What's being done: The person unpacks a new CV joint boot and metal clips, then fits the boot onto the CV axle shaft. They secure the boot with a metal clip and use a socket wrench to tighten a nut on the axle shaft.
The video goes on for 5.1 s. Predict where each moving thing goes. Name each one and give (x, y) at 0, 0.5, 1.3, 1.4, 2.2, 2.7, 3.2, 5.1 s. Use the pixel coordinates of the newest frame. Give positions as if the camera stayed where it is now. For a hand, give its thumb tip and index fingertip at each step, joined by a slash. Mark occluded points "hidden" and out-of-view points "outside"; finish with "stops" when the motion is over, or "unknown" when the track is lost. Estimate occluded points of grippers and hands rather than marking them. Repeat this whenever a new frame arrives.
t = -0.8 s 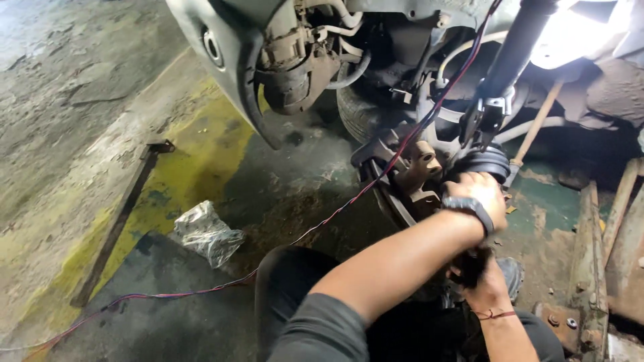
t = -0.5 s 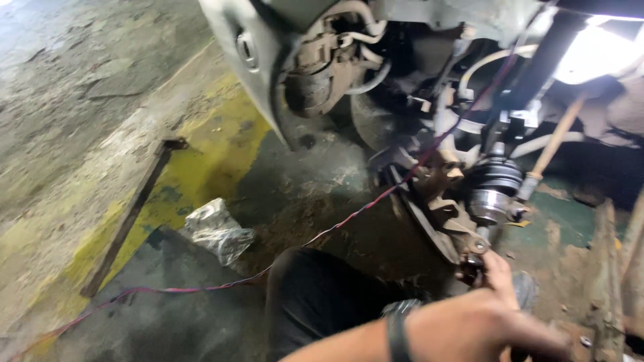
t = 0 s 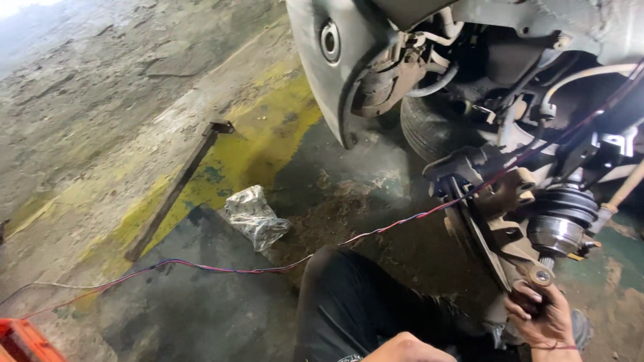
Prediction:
CV axle shaft with black boot: (562, 216) (605, 232) outside outside outside (637, 218) (554, 210) hidden
black socket: (533, 299) (531, 312) (566, 319) (552, 322) (554, 329) (583, 341) hidden outside
left hand: outside outside/(525, 361) outside/(567, 243) (642, 263)/(564, 242) outside/(570, 237) outside/(595, 247) (612, 266)/(585, 230) unknown
right hand: (536, 273)/(529, 275) (532, 294)/(532, 300) (574, 301)/(559, 297) (562, 300)/(547, 308) (589, 311)/(552, 316) (623, 324)/(576, 326) (565, 285)/(542, 281) outside

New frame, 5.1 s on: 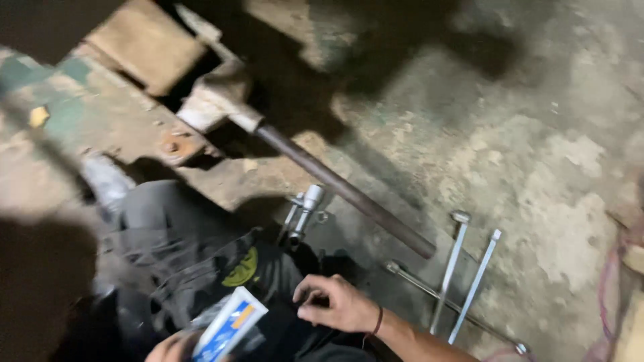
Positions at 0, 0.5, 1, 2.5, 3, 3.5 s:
white and blue grease tube: hidden (261, 277) (290, 247) (246, 162) stops
dark cloth rag: (181, 271) (181, 271) (181, 271) (299, 219) (338, 114) hidden
black socket: (316, 299) (378, 269) hidden hidden hidden hidden
right hand: (305, 311)/(300, 299) (370, 269)/(366, 264) (318, 245)/(313, 226) (320, 323)/(281, 271) (339, 120)/(342, 93) (46, 135)/outside

